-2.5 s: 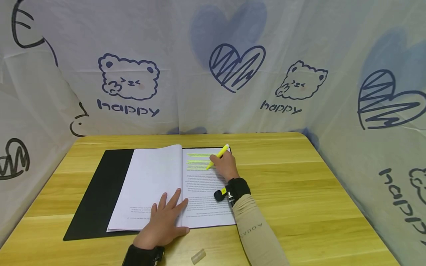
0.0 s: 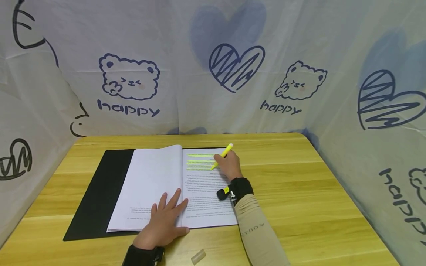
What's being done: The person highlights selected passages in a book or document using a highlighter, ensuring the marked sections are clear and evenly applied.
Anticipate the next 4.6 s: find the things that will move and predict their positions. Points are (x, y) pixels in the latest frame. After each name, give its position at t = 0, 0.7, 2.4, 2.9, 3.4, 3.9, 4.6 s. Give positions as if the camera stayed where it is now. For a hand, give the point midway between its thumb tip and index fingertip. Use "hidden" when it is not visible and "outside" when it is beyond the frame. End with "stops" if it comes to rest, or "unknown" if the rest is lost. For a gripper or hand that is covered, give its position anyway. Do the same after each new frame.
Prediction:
yellow highlighter: (223, 156) (224, 155) (228, 155) (229, 156) (231, 156) (232, 155) (238, 148)
right hand: (217, 157) (218, 157) (221, 156) (223, 156) (224, 156) (226, 156) (230, 147)

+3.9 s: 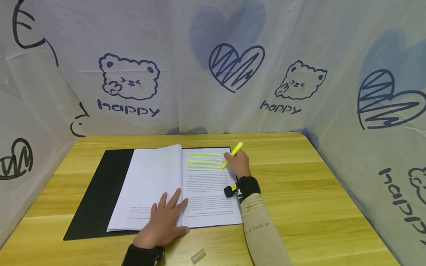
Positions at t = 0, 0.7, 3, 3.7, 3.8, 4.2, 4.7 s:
yellow highlighter: (232, 155) (238, 147) (201, 162) (203, 162) stops
right hand: (226, 156) (230, 147) (196, 164) (198, 164) stops

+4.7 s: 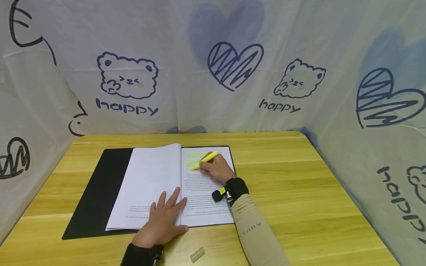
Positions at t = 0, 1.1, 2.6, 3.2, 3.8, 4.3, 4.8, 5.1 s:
yellow highlighter: (204, 160) (207, 160) (211, 159) (213, 159) (214, 159) stops
right hand: (199, 162) (202, 161) (206, 161) (208, 161) (209, 160) stops

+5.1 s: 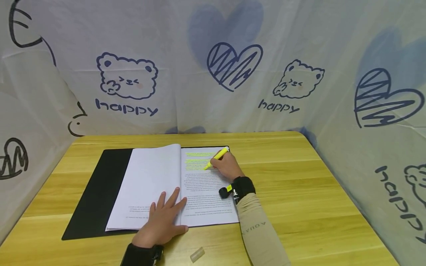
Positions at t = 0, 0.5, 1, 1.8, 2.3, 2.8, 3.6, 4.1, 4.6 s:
yellow highlighter: (216, 157) (218, 157) (219, 157) (220, 157) (221, 156) (223, 156) (225, 156) stops
right hand: (212, 160) (213, 160) (214, 160) (215, 159) (216, 159) (217, 159) (219, 159) stops

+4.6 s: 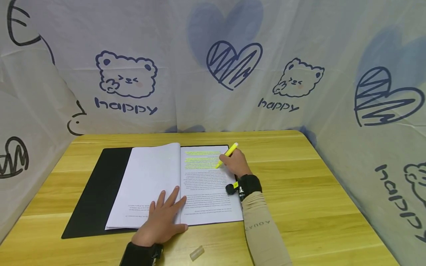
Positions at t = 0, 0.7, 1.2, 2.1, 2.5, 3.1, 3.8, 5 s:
yellow highlighter: (227, 154) (229, 155) (231, 154) (209, 155) (209, 157) (226, 157) (222, 159) (226, 159)
right hand: (221, 157) (223, 156) (225, 156) (207, 156) (204, 159) (219, 158) (215, 161) (219, 160)

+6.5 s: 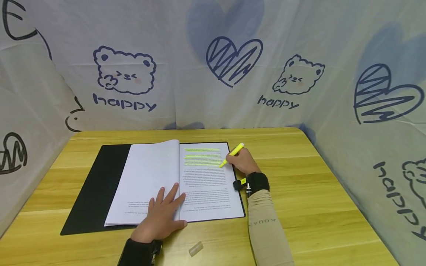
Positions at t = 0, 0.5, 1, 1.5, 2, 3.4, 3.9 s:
yellow highlighter: (232, 154) (237, 153) (230, 152) (212, 156) (207, 155) (199, 161) (201, 161)
right hand: (225, 157) (230, 153) (224, 153) (208, 158) (202, 157) (194, 163) (195, 163)

